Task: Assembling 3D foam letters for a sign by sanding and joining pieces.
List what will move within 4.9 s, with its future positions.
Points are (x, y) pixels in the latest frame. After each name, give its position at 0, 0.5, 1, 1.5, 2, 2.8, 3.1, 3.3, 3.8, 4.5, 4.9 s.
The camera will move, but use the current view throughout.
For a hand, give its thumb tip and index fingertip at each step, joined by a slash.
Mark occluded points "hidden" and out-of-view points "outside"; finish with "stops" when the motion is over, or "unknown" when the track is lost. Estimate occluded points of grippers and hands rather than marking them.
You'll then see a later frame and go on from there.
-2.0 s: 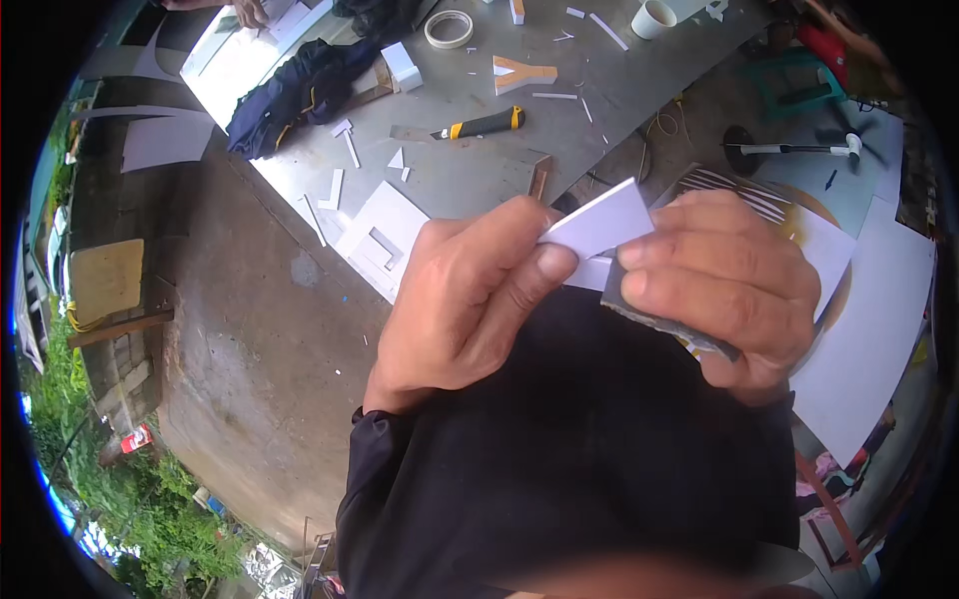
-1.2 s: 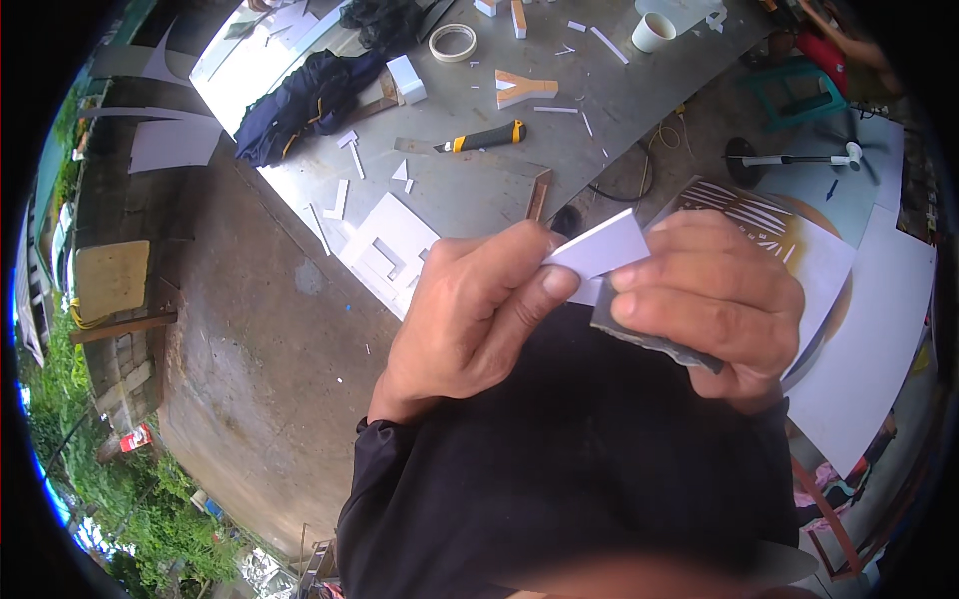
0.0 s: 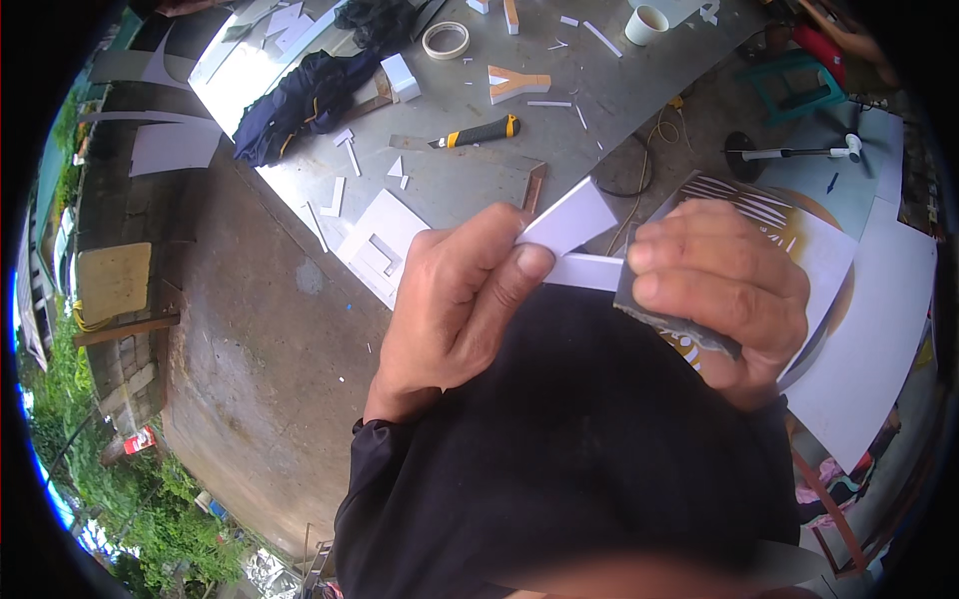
white foam letter Y: (545, 249) (551, 258) (576, 262) (590, 268) (583, 278) (597, 286) (578, 278) (587, 280) (584, 267) (597, 266) (594, 263)
folded dark gray sandpaper: (670, 302) (677, 308) (663, 319) (658, 321) (677, 335) (665, 345) (690, 337) (672, 336) (674, 323) (665, 319) (663, 317)
left hand: (548, 248)/(526, 265) (554, 254)/(534, 268) (578, 266)/(555, 280) (593, 272)/(568, 282) (590, 285)/(566, 294) (597, 296)/(574, 298) (585, 285)/(565, 292) (587, 283)/(566, 290) (585, 273)/(564, 281) (598, 271)/(577, 279) (592, 274)/(568, 284)
right hand: (676, 325)/(646, 277) (685, 344)/(656, 283) (670, 343)/(636, 298) (669, 335)/(641, 296) (694, 389)/(658, 312) (684, 376)/(656, 322) (698, 364)/(673, 313) (670, 342)/(655, 313) (676, 340)/(650, 302) (676, 335)/(647, 298) (673, 330)/(646, 292)

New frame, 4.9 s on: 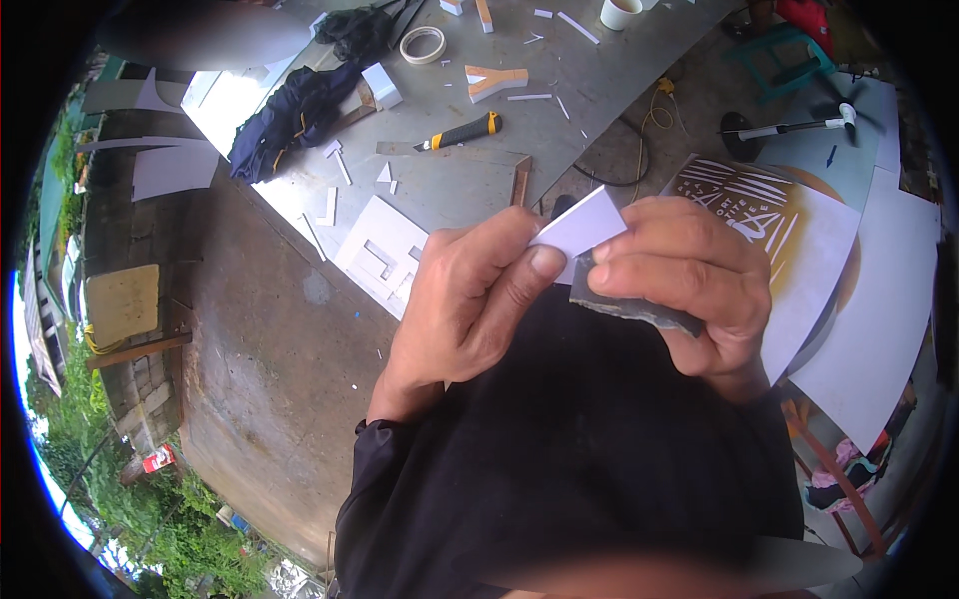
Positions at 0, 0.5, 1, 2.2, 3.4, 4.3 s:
white foam letter Y: (559, 246) (510, 250) (562, 245) (549, 238) (577, 245) (580, 250)
folded dark gray sandpaper: (629, 295) (820, 257) (820, 237) (663, 281) (664, 300) (676, 310)
left hand: (556, 256)/(535, 269) (500, 244)/(517, 253) (560, 241)/(558, 267) (570, 265)/(550, 236) (585, 266)/(571, 250) (588, 272)/(571, 256)
right hand: (643, 308)/(609, 269) (829, 272)/(819, 235) (818, 242)/(824, 212) (666, 303)/(643, 256) (701, 355)/(646, 279) (716, 366)/(662, 288)

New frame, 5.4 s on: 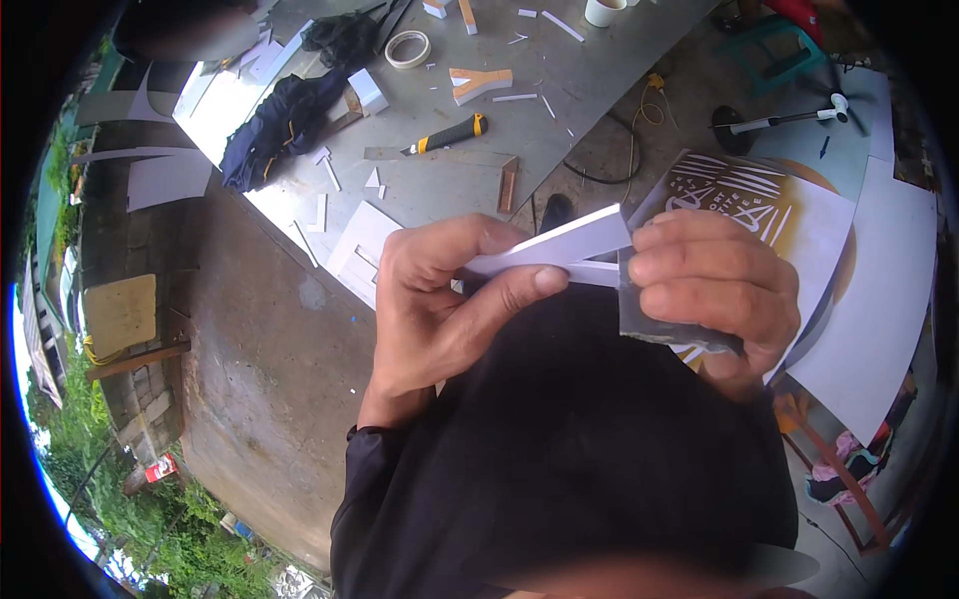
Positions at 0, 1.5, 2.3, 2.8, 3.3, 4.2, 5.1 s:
white foam letter Y: (548, 255) (558, 264) (557, 243) (552, 248) (536, 241) (507, 229) (513, 247)
folded dark gray sandpaper: (670, 308) (659, 324) (638, 301) (648, 304) (666, 306) (705, 278) (638, 300)
right hand: (671, 342)/(639, 289) (689, 392)/(639, 302) (677, 370)/(624, 284) (659, 342)/(623, 279) (677, 375)/(635, 288) (705, 293)/(685, 271) (665, 296)/(599, 251)

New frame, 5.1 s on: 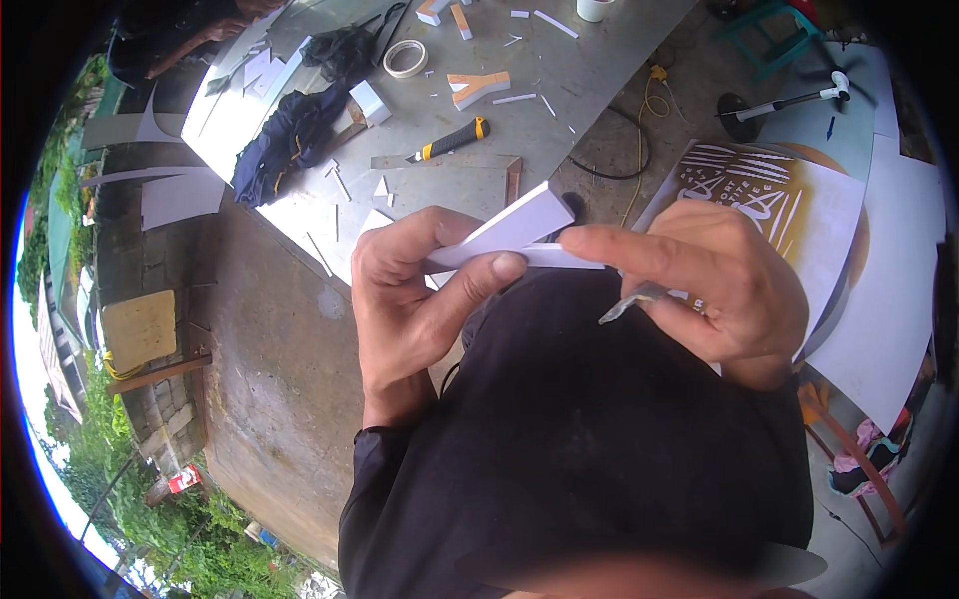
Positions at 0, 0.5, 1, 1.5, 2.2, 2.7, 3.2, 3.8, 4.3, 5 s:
white foam letter Y: (506, 244) (513, 249) (514, 253) (509, 260) (493, 211) (496, 239) (525, 237) (525, 247) (528, 233) (497, 200)
folded dark gray sandpaper: (635, 292) (657, 296) (653, 296) (692, 247) (631, 195) (584, 257) (587, 237) (571, 212) (572, 197) (639, 132)
left hand: (519, 257)/(497, 248) (527, 268)/(501, 251) (528, 270)/(498, 251) (497, 231)/(489, 232) (516, 214)/(517, 186) (534, 254)/(539, 232) (562, 244)/(560, 208) (535, 222)/(532, 170) (536, 209)/(529, 157) (526, 189)/(529, 150)
right hand: (665, 288)/(590, 244) (686, 307)/(628, 234) (678, 298)/(615, 250) (697, 254)/(665, 204) (666, 207)/(618, 137) (595, 276)/(554, 234) (625, 249)/(574, 185) (603, 225)/(549, 174) (573, 214)/(552, 149) (664, 136)/(656, 106)

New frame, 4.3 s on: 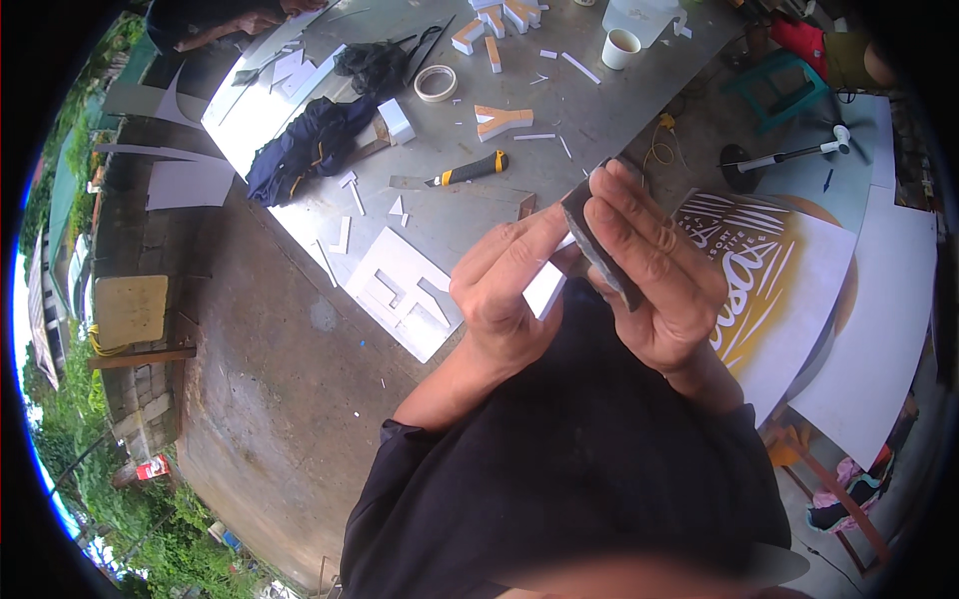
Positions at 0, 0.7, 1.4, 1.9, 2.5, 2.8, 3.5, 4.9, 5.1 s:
white foam letter Y: (554, 267) (527, 235) (550, 238) (521, 252) (485, 258) (485, 284) (536, 299) (537, 273) (537, 273)
folded dark gray sandpaper: (602, 240) (659, 188) (656, 216) (569, 226) (554, 237) (549, 269) (590, 284) (593, 252) (591, 247)
left hand: (560, 246)/(566, 200) (554, 227)/(560, 192) (568, 230)/(569, 192) (544, 235)/(549, 202) (520, 228)/(519, 227) (522, 236)/(524, 240) (551, 242)/(568, 214) (563, 219)/(569, 189) (561, 215)/(566, 193)
right hand: (601, 254)/(591, 197) (680, 192)/(676, 166) (662, 207)/(644, 169) (589, 231)/(553, 186) (561, 252)/(540, 203) (566, 270)/(546, 226) (604, 271)/(583, 228) (606, 232)/(581, 186) (605, 236)/(578, 189)

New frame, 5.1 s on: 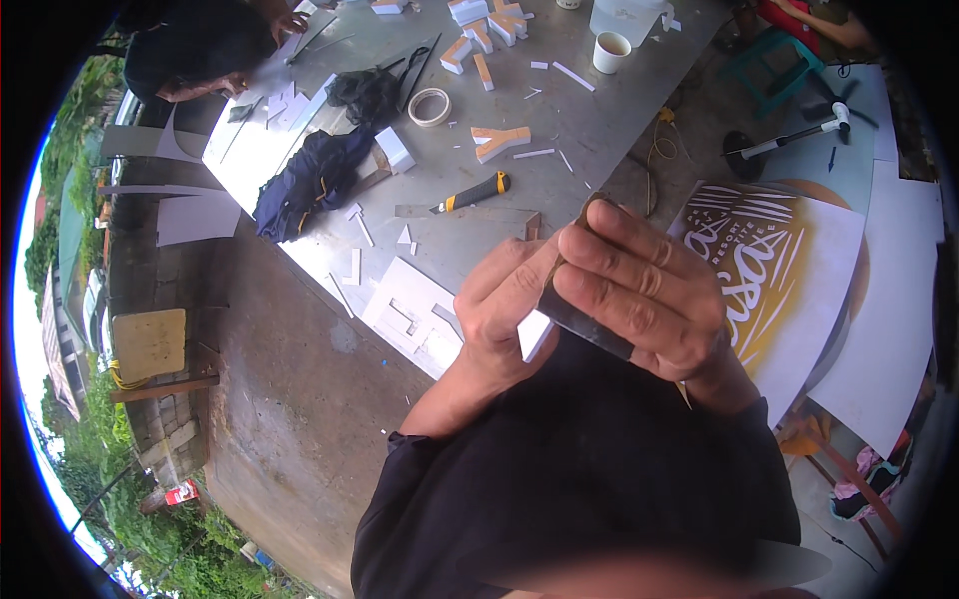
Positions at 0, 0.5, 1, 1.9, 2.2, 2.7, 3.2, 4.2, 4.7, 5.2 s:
white foam letter Y: (539, 320) (548, 295) (538, 322) (547, 288) (546, 297) (550, 317) (553, 312) (592, 306) (683, 318) (721, 278)
folded dark gray sandpaper: (587, 298) (608, 246) (586, 301) (605, 247) (670, 172) (607, 292) (611, 282) (775, 205) (784, 336) (789, 329)
left hand: (559, 260)/(562, 239) (564, 273)/(570, 223) (563, 273)/(571, 223) (567, 267)/(575, 220) (560, 262)/(572, 216) (580, 268)/(591, 217) (580, 276)/(590, 224) (624, 319)/(658, 295) (697, 357)/(699, 260) (712, 284)/(722, 265)
right hand: (603, 282)/(571, 243) (603, 279)/(572, 241) (601, 276)/(579, 235) (606, 267)/(569, 232) (670, 193)/(644, 145) (609, 302)/(583, 262) (611, 296)/(586, 263) (773, 212)/(779, 174) (779, 335)/(800, 303) (787, 327)/(797, 289)

